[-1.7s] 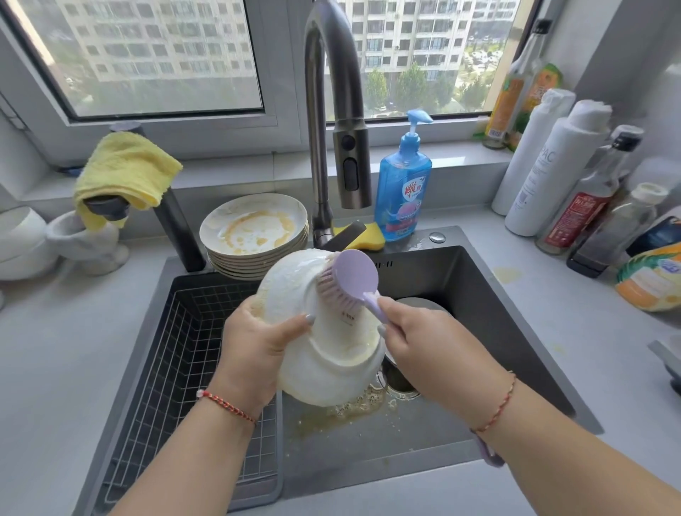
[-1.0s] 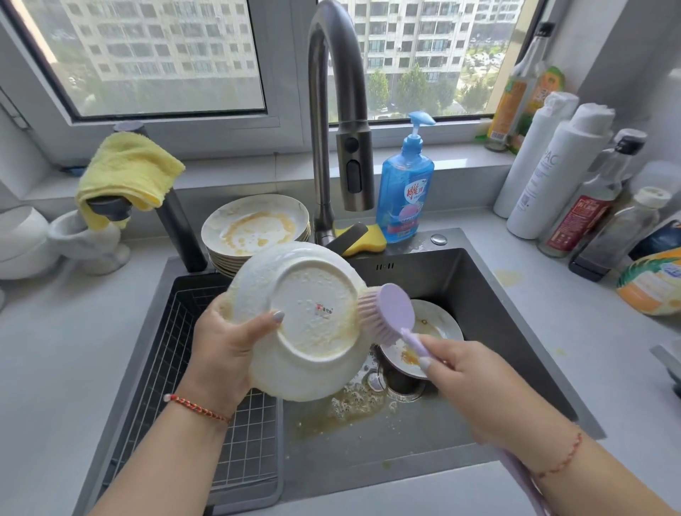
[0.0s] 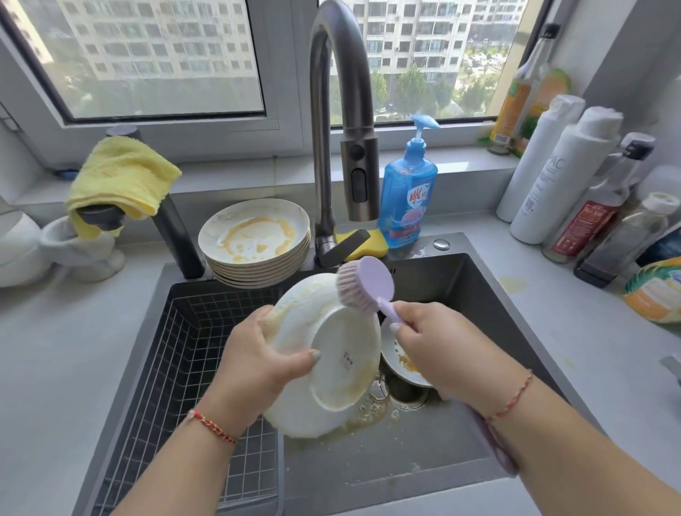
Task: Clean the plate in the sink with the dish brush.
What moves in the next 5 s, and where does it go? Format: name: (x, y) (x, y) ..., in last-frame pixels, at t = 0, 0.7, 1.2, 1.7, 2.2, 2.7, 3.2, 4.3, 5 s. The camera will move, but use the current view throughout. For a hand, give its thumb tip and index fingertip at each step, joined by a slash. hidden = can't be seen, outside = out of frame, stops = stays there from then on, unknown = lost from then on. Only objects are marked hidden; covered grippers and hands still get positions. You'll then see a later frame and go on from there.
purple dish brush: (387, 309) (411, 361) (420, 361) (425, 358) (423, 351) (448, 363) (491, 373) (503, 366) (461, 369)
white ceramic plate: (322, 355) (297, 320) (253, 207) (267, 225) (259, 228) (251, 227) stops
white ceramic plate: (402, 354) (402, 354) (402, 354) (402, 354) (402, 354) (402, 354) (402, 354) (479, 270) (488, 259)
left hand: (322, 363)/(303, 326) (288, 318)/(270, 281) (261, 237)/(232, 221) (264, 260)/(257, 241) (274, 256)/(262, 257) (263, 257)/(269, 260) (391, 361)/(385, 357) (401, 340)/(408, 344) (367, 328)/(382, 331)
right hand: (392, 313)/(370, 295) (419, 366)/(413, 378) (428, 367)/(423, 383) (430, 365)/(421, 376) (430, 357)/(408, 360) (458, 372)/(456, 381) (498, 380)/(485, 388) (511, 373)/(487, 371) (474, 376)/(450, 365)

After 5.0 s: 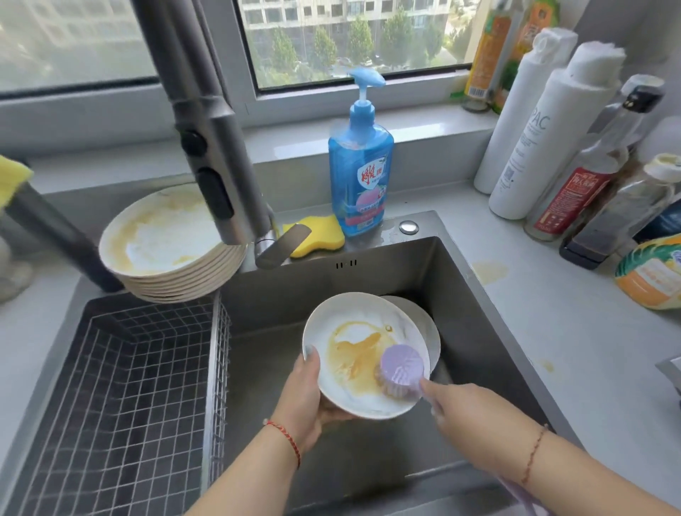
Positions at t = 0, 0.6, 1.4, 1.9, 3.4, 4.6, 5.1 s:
purple dish brush: (420, 387) (385, 399) (341, 379) (310, 403) (374, 359) (295, 429) (355, 421)
white ceramic plate: (365, 354) (318, 380) (312, 394) (330, 416) (297, 402) (291, 397) (260, 382)
left hand: (313, 341)/(334, 340) (259, 365)/(286, 361) (239, 375)/(281, 363) (251, 376)/(297, 373) (234, 358)/(268, 349) (228, 346)/(263, 345) (202, 350)/(228, 347)
right hand: (434, 398)/(409, 380) (388, 413)/(376, 400) (364, 401)/(340, 372) (326, 413)/(315, 406) (409, 393)/(379, 341) (315, 436)/(293, 431) (367, 422)/(370, 421)

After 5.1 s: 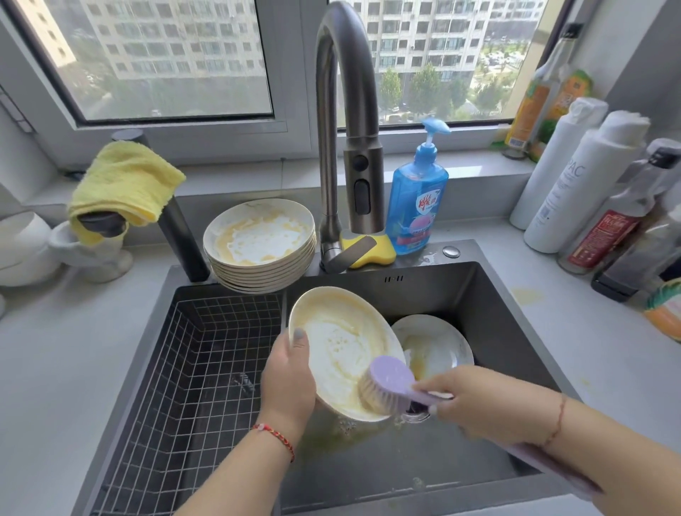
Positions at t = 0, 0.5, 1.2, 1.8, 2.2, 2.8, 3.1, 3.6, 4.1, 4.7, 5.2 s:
purple dish brush: (419, 397) (448, 361) (437, 357) (387, 350) (433, 337) (426, 342) (436, 364) (446, 335) (449, 328) (412, 337) (386, 350)
white ceramic plate: (346, 353) (372, 365) (364, 364) (353, 384) (356, 375) (359, 381) (344, 349) (367, 373) (350, 369) (344, 358) (346, 372)
left hand: (298, 324)/(317, 325) (302, 345)/(339, 351) (350, 439)/(366, 391) (355, 375)/(341, 353) (357, 381)/(334, 362) (355, 387)/(333, 365) (344, 363)/(316, 333) (360, 383)/(326, 339) (347, 377)/(326, 347) (343, 369)/(316, 348) (348, 375)/(329, 346)
right hand: (432, 396)/(431, 401) (421, 373)/(417, 378) (410, 375)/(405, 379) (392, 365)/(366, 328) (430, 328)/(407, 326) (432, 339)/(404, 336) (412, 369)/(418, 384) (406, 380)/(425, 341) (438, 343)/(430, 329) (417, 357)/(385, 328) (389, 366)/(356, 343)

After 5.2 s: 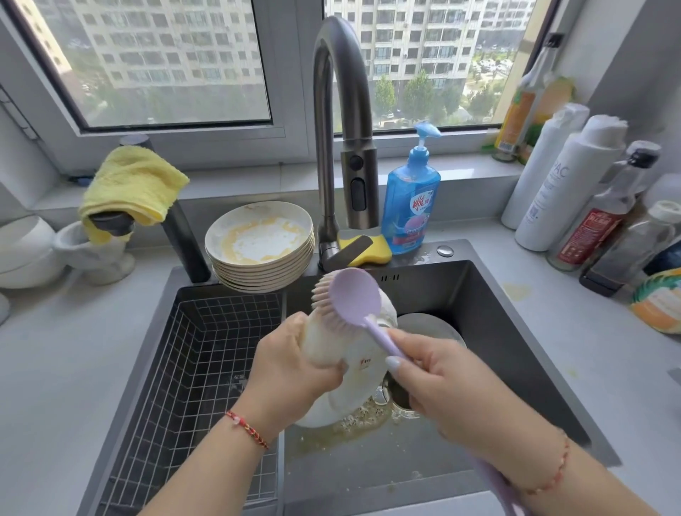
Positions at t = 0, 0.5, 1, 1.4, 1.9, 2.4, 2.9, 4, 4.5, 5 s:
purple dish brush: (381, 336) (423, 350) (441, 322) (433, 312) (430, 343) (382, 321) (353, 325) (429, 306) (423, 300) (399, 312)
white ceramic plate: (344, 362) (340, 322) (358, 357) (359, 363) (331, 337) (332, 349) (329, 355) (350, 345) (341, 347) (330, 337)
left hand: (346, 365)/(328, 337) (346, 337)/(310, 303) (346, 362)/(318, 323) (354, 372)/(334, 326) (327, 351)/(307, 319) (334, 358)/(311, 335) (329, 360)/(313, 330) (336, 356)/(308, 314) (335, 360)/(312, 331) (329, 351)/(306, 325)
right hand: (385, 352)/(353, 329) (383, 346)/(402, 361) (398, 358)/(428, 333) (401, 364)/(423, 321) (430, 365)/(417, 356) (382, 339)/(360, 300) (359, 341)/(330, 301) (392, 340)/(412, 308) (407, 314)/(410, 296) (400, 312)/(375, 315)

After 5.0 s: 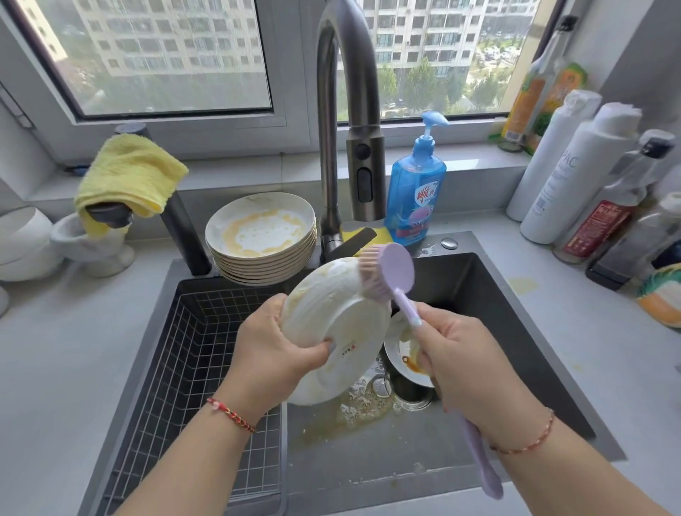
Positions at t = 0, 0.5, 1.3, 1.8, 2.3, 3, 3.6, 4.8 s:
purple dish brush: (406, 306) (421, 333) (416, 345) (384, 368) (409, 341) (419, 333) (428, 329) (487, 348)
white ceramic plate: (335, 331) (322, 329) (304, 324) (295, 317) (298, 299) (259, 239) (258, 223) (262, 223)
left hand: (334, 345)/(311, 319) (327, 348)/(297, 308) (300, 331)/(270, 297) (275, 311)/(263, 289) (312, 309)/(273, 271) (257, 284)/(244, 267) (261, 265)/(258, 251) (349, 316)/(352, 308)
right hand: (408, 307)/(382, 310) (426, 338)/(432, 351) (430, 357)/(418, 365) (397, 382)/(370, 367) (419, 346)/(407, 359) (429, 342)/(402, 327) (436, 341)/(414, 314) (491, 356)/(467, 348)

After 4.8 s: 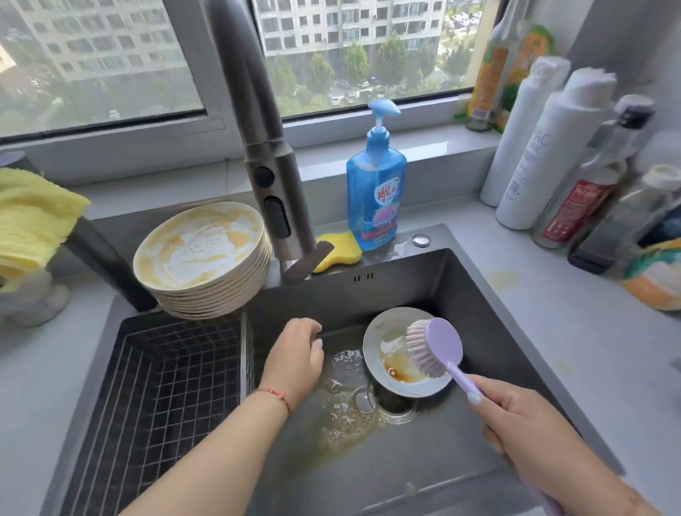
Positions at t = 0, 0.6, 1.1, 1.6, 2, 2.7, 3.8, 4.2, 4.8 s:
purple dish brush: (462, 379) (516, 380) (515, 373) (476, 388) (417, 445) (363, 464) (364, 378) (377, 467) (316, 404)
white ceramic plate: (404, 352) (404, 352) (411, 344) (411, 370) (374, 393) (350, 418) (359, 427) (341, 416) (350, 404)
left hand: (315, 340)/(318, 330) (387, 394)/(394, 385) (394, 367)/(395, 366) (364, 357)/(381, 359) (318, 373)/(337, 371) (281, 390)/(306, 381) (290, 389)/(318, 380) (278, 380)/(301, 374) (271, 379)/(304, 364)
right hand: (467, 387)/(438, 382) (528, 389)/(497, 378) (524, 385)/(495, 370) (477, 387)/(454, 387) (424, 440)/(411, 435) (378, 471)/(359, 460) (371, 385)/(346, 364) (405, 479)/(381, 479) (326, 408)/(294, 376)

